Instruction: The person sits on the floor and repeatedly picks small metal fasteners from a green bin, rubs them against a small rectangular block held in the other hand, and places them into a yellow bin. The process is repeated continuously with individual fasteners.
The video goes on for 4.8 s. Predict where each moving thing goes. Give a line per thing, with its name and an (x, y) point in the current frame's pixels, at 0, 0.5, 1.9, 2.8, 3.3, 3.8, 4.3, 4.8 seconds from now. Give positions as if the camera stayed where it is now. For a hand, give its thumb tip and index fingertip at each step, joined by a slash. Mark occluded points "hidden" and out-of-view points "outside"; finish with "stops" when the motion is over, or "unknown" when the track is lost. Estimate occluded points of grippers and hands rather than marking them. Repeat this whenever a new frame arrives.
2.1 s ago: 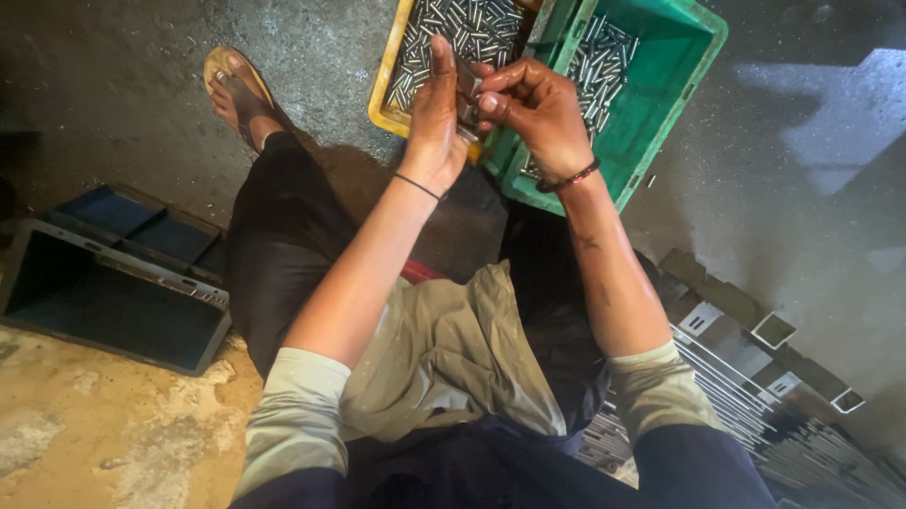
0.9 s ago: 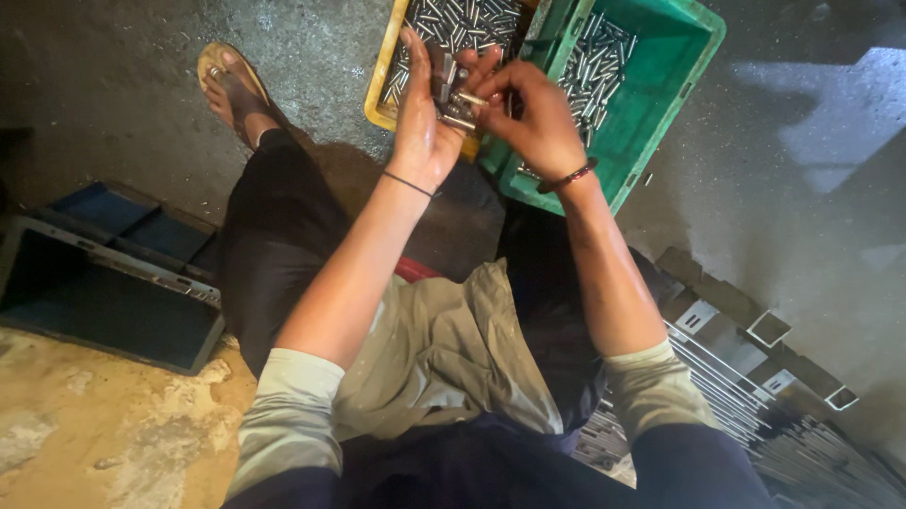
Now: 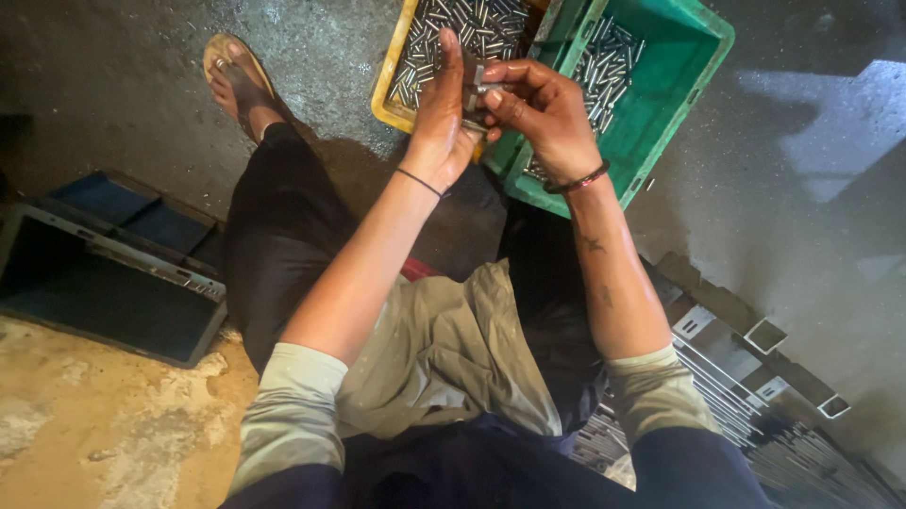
small rectangular metal block: (471, 85) (454, 67) (456, 68) (466, 82) (480, 91) (464, 70) (464, 79) (475, 88)
handful of small metal pins: (474, 122) (465, 103) (467, 104) (471, 128) (480, 124) (480, 109) (483, 97) (496, 114)
left hand: (442, 42)/(495, 74) (414, 41)/(475, 58) (417, 39)/(475, 52) (437, 45)/(476, 68) (452, 43)/(504, 87) (425, 34)/(483, 64) (427, 41)/(482, 65) (446, 44)/(491, 68)
right hand: (492, 96)/(486, 76) (494, 91)/(504, 78) (464, 126)/(477, 90) (462, 166)/(457, 147) (493, 92)/(491, 85) (499, 85)/(506, 89) (502, 96)/(502, 85) (496, 88)/(488, 84)

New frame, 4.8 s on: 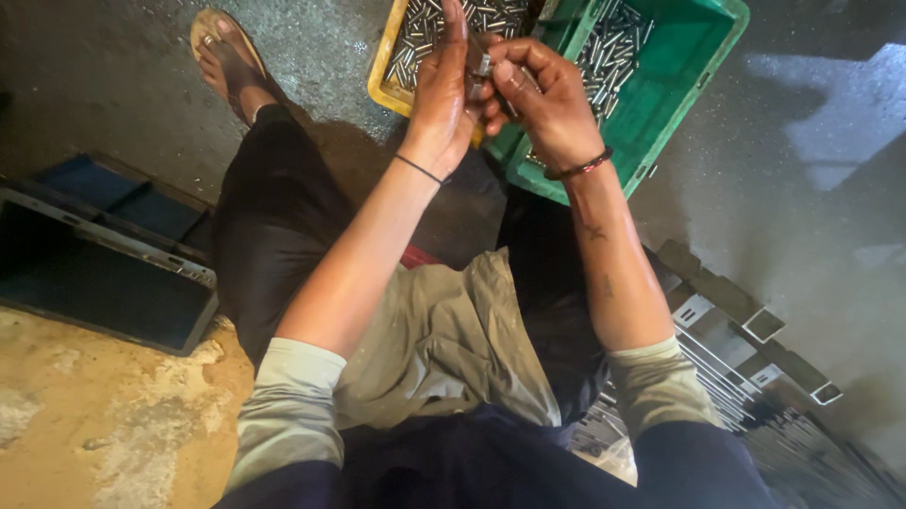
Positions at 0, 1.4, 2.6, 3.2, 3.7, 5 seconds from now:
handful of small metal pins: (498, 96) (522, 72) (482, 84) (487, 84) (492, 97) (483, 82)
left hand: (447, 19)/(495, 46) (424, 16)/(493, 33) (430, 27)/(488, 24) (440, 23)/(497, 37) (434, 21)/(494, 31) (431, 24)/(472, 31)
right hand: (499, 68)/(491, 63) (494, 67)/(503, 51) (485, 75)/(501, 58) (497, 65)/(490, 56) (496, 69)/(495, 72) (476, 89)/(490, 64)

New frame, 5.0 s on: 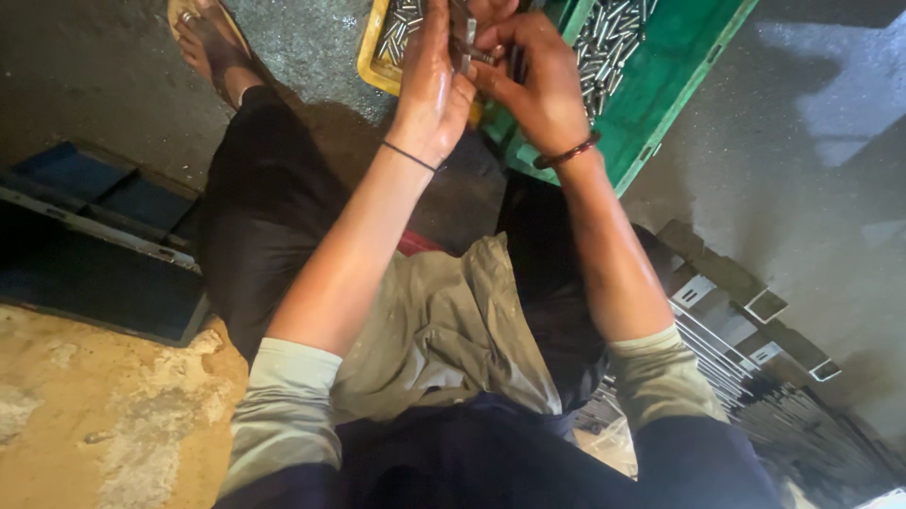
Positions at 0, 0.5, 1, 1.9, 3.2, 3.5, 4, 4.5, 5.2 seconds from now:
small rectangular metal block: (464, 34) (475, 31) (480, 35) (467, 30) (454, 33) (463, 10) outside outside outside
handful of small metal pins: (483, 58) (509, 65) (514, 68) (507, 63) hidden hidden hidden hidden hidden
left hand: outside/(471, 2) outside/(490, 8) outside/(495, 28) (427, 2)/(470, 12) outside/(441, 26) outside outside outside outside
right hand: (475, 66)/(491, 39) (508, 53)/(499, 39) (494, 46)/(491, 28) (487, 71)/(496, 49) (659, 5)/(647, 0) outside/(645, 12) (567, 11)/outside (534, 96)/(554, 55) (534, 99)/(576, 75)

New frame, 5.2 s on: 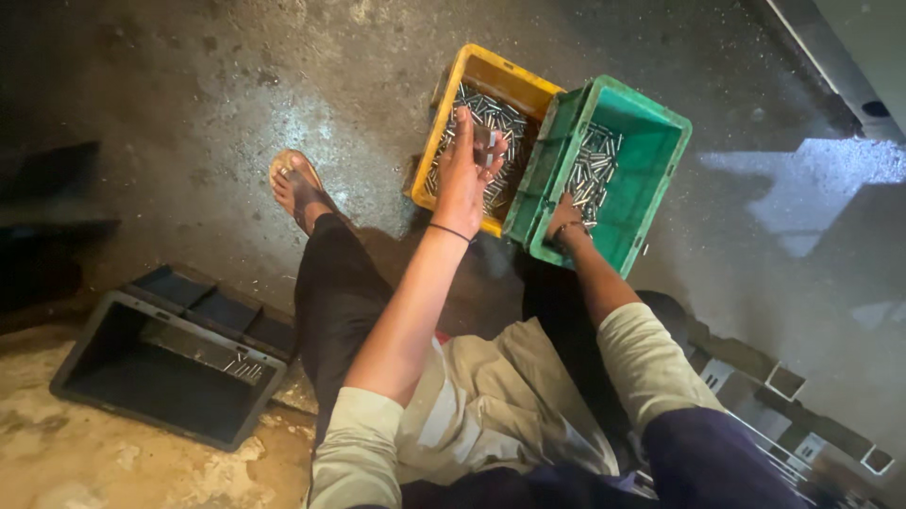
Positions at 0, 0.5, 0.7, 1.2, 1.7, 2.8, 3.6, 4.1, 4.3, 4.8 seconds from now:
small rectangular metal block: (484, 144) (486, 144) (485, 145) (481, 138) (528, 138) (501, 148) (480, 146) (486, 144) (509, 159) (516, 164)
handful of small metal pins: hidden hidden hidden (571, 190) (569, 180) (503, 166) (482, 175) (492, 182) (507, 194) (510, 194)
left hand: (461, 116)/(488, 134) (463, 118)/(486, 139) (462, 116)/(487, 138) (455, 121)/(479, 136) (505, 145)/(526, 142) (479, 143)/(514, 150) (456, 139)/(488, 141) (464, 143)/(500, 156) (488, 150)/(522, 167) (494, 150)/(524, 177)
right hand: (535, 215)/(564, 195) (540, 197)/(548, 189) (534, 206)/(541, 193) (555, 197)/(561, 183) (563, 186)/(584, 178) (517, 207)/(500, 194) (507, 191)/(522, 157) (560, 160)/(545, 152) (544, 171)/(541, 161) (553, 174)/(546, 169)

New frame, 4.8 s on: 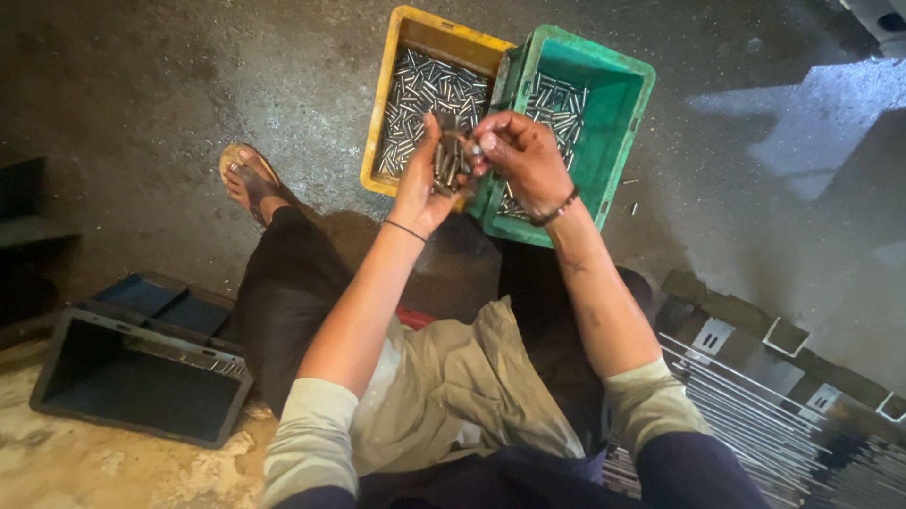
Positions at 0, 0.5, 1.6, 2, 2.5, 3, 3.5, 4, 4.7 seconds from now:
small rectangular metal block: (452, 133) (445, 124) (441, 126) (441, 128) (446, 131) (446, 131) (431, 125) (439, 132) (443, 142)
left hand: (425, 119)/(463, 146) (421, 122)/(445, 129) (413, 111)/(453, 132) (413, 117)/(446, 135) (417, 115)/(463, 134) (413, 113)/(458, 137) (402, 113)/(439, 136) (408, 120)/(448, 142) (411, 120)/(454, 137)
right hand: (485, 140)/(479, 135) (440, 168)/(453, 149) (495, 122)/(481, 138) (449, 171)/(461, 153) (471, 150)/(478, 134) (472, 146)/(462, 134) (469, 139)/(471, 140) (450, 171)/(467, 155) (465, 160)/(465, 151)

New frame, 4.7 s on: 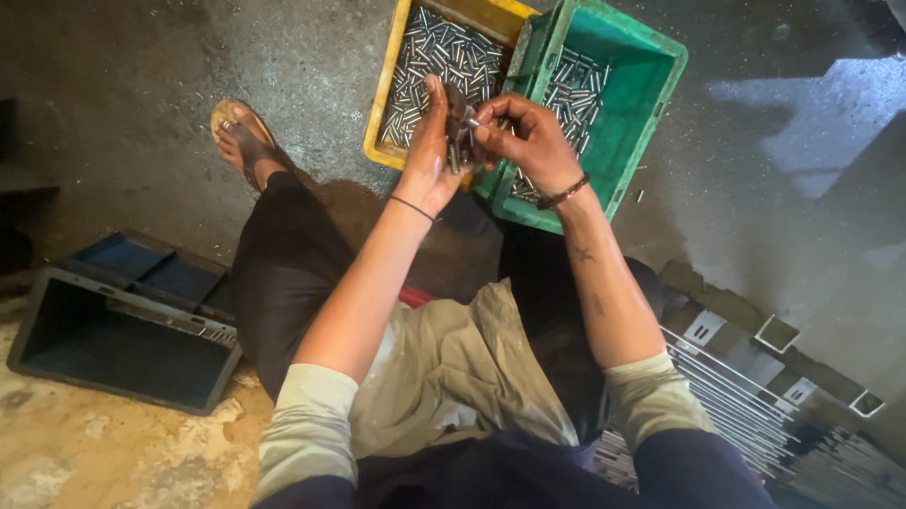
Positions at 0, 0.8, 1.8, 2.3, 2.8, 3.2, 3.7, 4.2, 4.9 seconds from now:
small rectangular metal block: (457, 110) (459, 113) (453, 113) (441, 108) (448, 103) (445, 102) (445, 113) (440, 105) (443, 103)
left hand: (424, 84)/(469, 105) (429, 85)/(464, 117) (417, 85)/(471, 106) (404, 83)/(448, 98) (412, 83)/(471, 97) (413, 87)/(474, 97) (410, 91)/(466, 100) (408, 86)/(461, 107) (408, 86)/(462, 97)
right hand: (481, 132)/(481, 122) (477, 139)/(473, 132) (456, 144)/(478, 125) (487, 117)/(477, 111) (479, 120)/(471, 110) (517, 91)/(489, 121) (469, 126)/(490, 108) (489, 116)/(470, 111) (512, 95)/(486, 122)

